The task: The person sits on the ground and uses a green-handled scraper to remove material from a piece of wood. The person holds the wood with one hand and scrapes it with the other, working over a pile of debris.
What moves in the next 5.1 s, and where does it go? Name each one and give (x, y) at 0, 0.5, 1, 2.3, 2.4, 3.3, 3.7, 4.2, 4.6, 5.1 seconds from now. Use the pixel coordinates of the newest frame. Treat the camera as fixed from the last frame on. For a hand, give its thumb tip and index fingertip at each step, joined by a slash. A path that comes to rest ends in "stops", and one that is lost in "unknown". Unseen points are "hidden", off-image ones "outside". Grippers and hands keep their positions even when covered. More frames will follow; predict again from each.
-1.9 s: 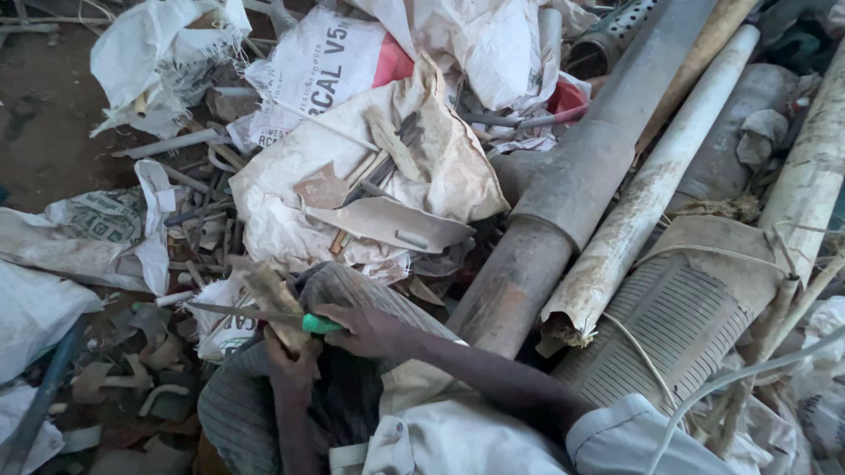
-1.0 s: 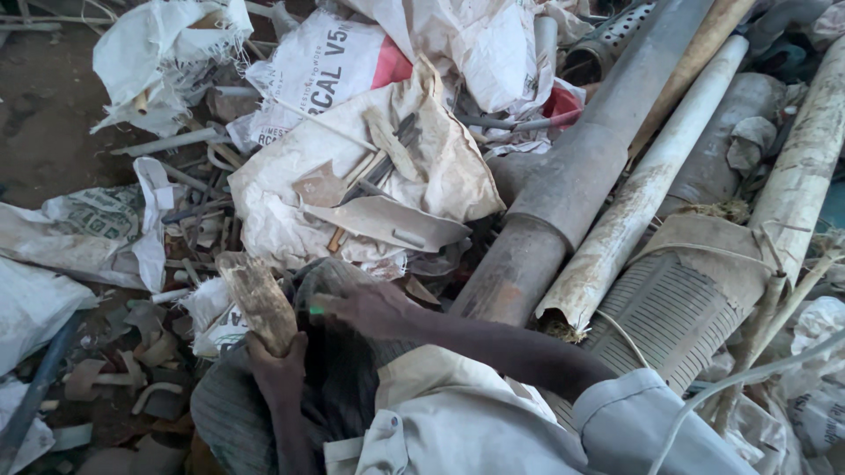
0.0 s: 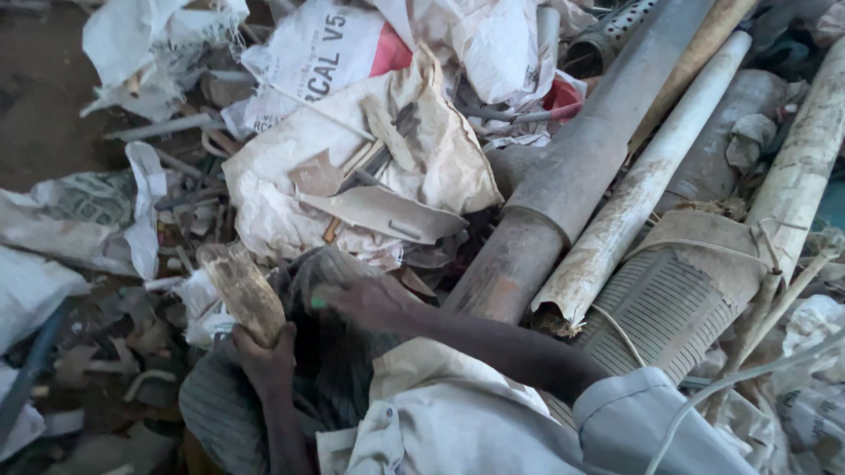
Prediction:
green-handled scraper knife: (309, 301) (305, 311) (308, 293) (387, 194) (383, 198) (336, 249) (297, 307) (289, 290) (288, 269) (310, 296)
curved brown piece of wood: (246, 293) (247, 304) (242, 296) (237, 302) (233, 308) (227, 305) (219, 311) (222, 296) (232, 301) (263, 282)
left hand: (294, 327)/(255, 325) (293, 329)/(258, 335) (289, 331)/(254, 333) (284, 329)/(247, 330) (281, 331)/(237, 328) (257, 330)/(246, 307) (217, 342)/(238, 307) (261, 328)/(233, 308) (282, 332)/(234, 320) (297, 309)/(265, 296)
right hand: (345, 307)/(314, 302) (342, 311)/(313, 301) (348, 317)/(318, 304) (393, 225)/(386, 210) (411, 180)/(407, 164) (362, 286)/(347, 258) (330, 325)/(316, 297) (322, 293)/(291, 276) (334, 283)/(299, 268) (346, 287)/(312, 275)

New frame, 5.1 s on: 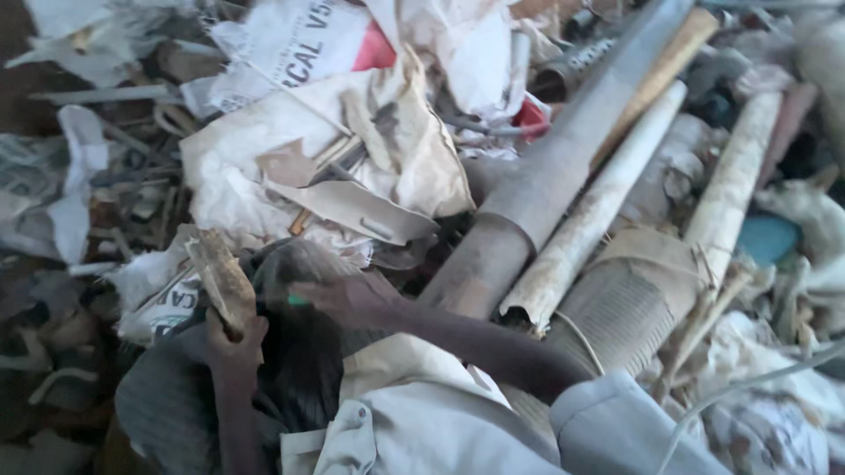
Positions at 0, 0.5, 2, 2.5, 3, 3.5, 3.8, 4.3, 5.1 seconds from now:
green-handled scraper knife: (284, 300) (268, 273) (261, 312) (263, 303) (263, 289) (270, 282) (287, 257) (382, 248) (541, 156)
curved brown piece of wood: (224, 284) (213, 306) (191, 307) (194, 312) (193, 312) (198, 314) (191, 314) (186, 315) (181, 317)
left hand: (262, 315)/(223, 300) (249, 349)/(225, 337) (231, 346)/(207, 326) (233, 348)/(202, 325) (231, 352)/(207, 329) (235, 348)/(194, 323) (232, 355)/(201, 326) (228, 349)/(200, 327) (220, 353)/(196, 332)
right hand: (322, 293)/(289, 277) (310, 327)/(282, 314) (303, 317)/(269, 292) (301, 323)/(267, 292) (298, 313)/(266, 291) (316, 304)/(285, 275) (324, 284)/(303, 252) (402, 269)/(402, 241) (531, 171)/(547, 147)

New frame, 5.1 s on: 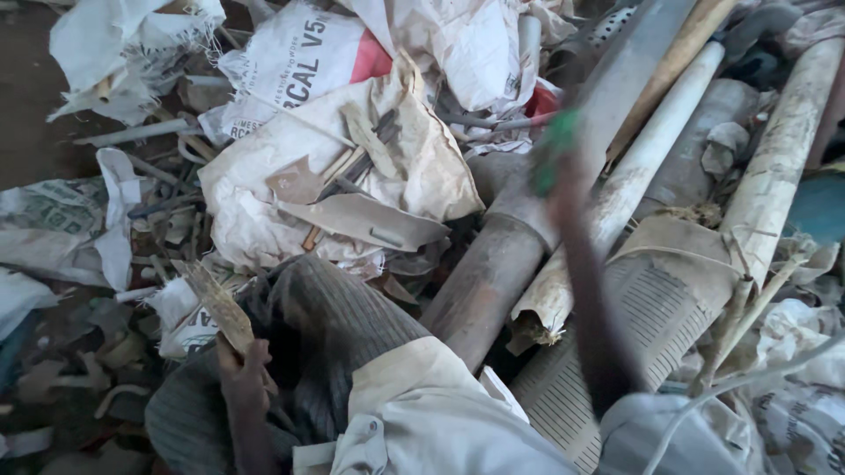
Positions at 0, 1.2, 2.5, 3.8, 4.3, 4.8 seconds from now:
green-handled scraper knife: (560, 129) (290, 304) (298, 316) stops
curved brown piece of wood: (224, 313) (220, 319) (239, 317) (241, 316) stops
left hand: (260, 343)/(240, 325) (265, 349)/(244, 324) (275, 350)/(252, 320) (277, 350)/(257, 316) stops
right hand: (549, 148)/(569, 118) (336, 338)/(327, 301) stops

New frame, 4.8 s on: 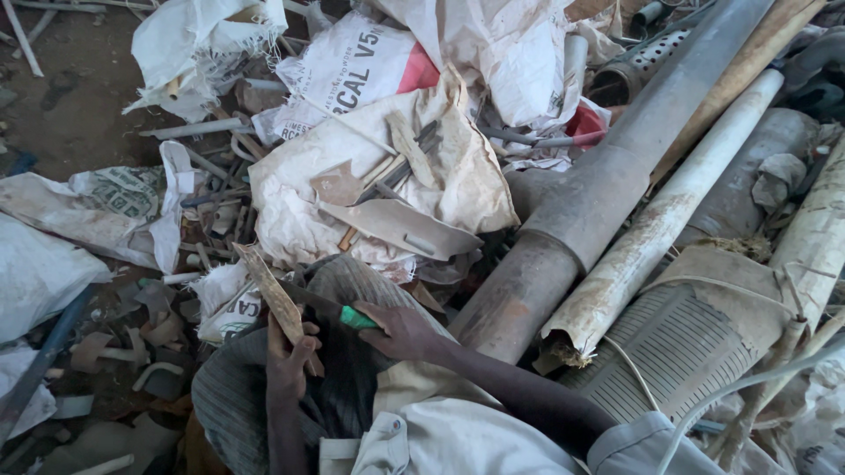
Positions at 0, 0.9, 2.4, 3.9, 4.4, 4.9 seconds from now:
green-handled scraper knife: (326, 307) (339, 296) (298, 326) (292, 352) (298, 345) (291, 345)
curved brown piece of wood: (277, 303) (289, 297) (244, 293) (235, 327) (253, 320) (252, 316)
left hand: (310, 340)/(290, 307) (313, 316)/(275, 290) (281, 320)/(266, 290) (204, 360)/(236, 303) (229, 331)/(258, 302) (233, 331)/(253, 301)
right hand: (363, 338)/(354, 303) (361, 323)/(355, 295) (330, 354)/(315, 322) (332, 375)/(319, 340) (336, 363)/(328, 340) (331, 368)/(310, 343)

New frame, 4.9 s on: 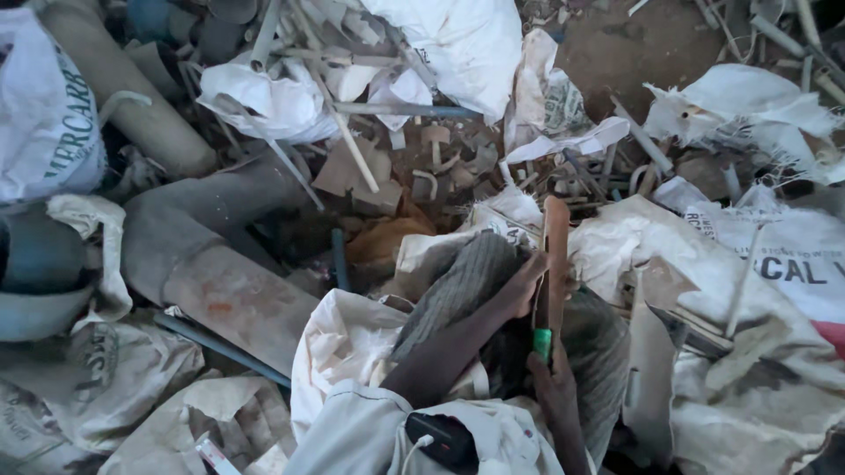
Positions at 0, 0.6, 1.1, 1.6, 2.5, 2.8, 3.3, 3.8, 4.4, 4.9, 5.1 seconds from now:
green-handled scraper knife: (543, 311) (546, 316) (550, 308) (545, 316) (556, 320) (552, 323) (612, 340) (604, 335) (612, 352) (587, 325) (580, 323)
curved brown piece of wood: (556, 267) (562, 274) (564, 272) (562, 281) (571, 287) (564, 288) (543, 270) (548, 269) (537, 253) (533, 235) (537, 238)
left hand: (542, 256)/(568, 263) (539, 254)/(580, 265) (543, 253)/(576, 267) (549, 258)/(582, 266) (558, 260)/(586, 275) (553, 257)/(581, 279) (520, 239)/(558, 254) (526, 243)/(567, 259) (510, 220)/(565, 234) (516, 212)/(547, 218) (521, 221)/(548, 227)
right hand: (532, 356)/(547, 327) (542, 358)/(548, 334) (543, 348)/(546, 328) (543, 343)/(531, 343) (552, 352)/(551, 330) (551, 350)/(548, 332) (593, 369)/(582, 357) (578, 362)/(577, 347) (595, 375)/(583, 366) (561, 363)/(572, 338) (568, 362)/(567, 336)

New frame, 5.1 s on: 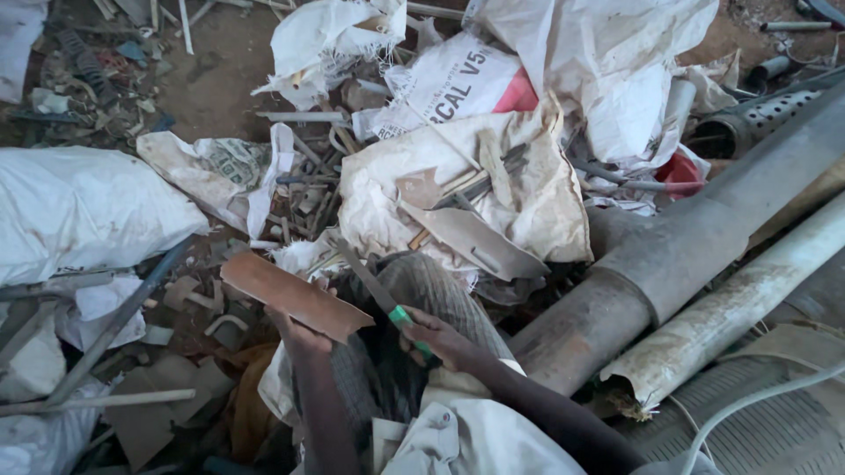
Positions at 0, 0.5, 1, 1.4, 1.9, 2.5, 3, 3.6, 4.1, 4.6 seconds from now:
green-handled scraper knife: (383, 297) (367, 323) (360, 330) (354, 335) (378, 300) (355, 326) (362, 315) (353, 310) (354, 286) (339, 300)
curved brown piece of wood: (296, 297) (295, 296) (308, 290) (305, 295) (306, 291) (316, 289) (306, 304) (317, 280) (328, 273) (323, 269)
left hand: (266, 310)/(294, 279) (264, 312)/(296, 278) (280, 305)/(311, 272) (266, 317)/(293, 275) (280, 305)/(298, 277) (287, 305)/(314, 271) (287, 311)/(315, 278) (298, 295)/(328, 265) (316, 283)/(319, 269) (319, 281)/(324, 271)
right hand: (408, 326)/(393, 310) (397, 338)/(385, 326) (391, 349)/(377, 333) (385, 350)/(372, 343) (394, 341)/(388, 316) (383, 349)/(377, 324) (385, 338)/(384, 324) (381, 324)/(380, 296) (377, 314)/(379, 296) (376, 316)/(368, 297)

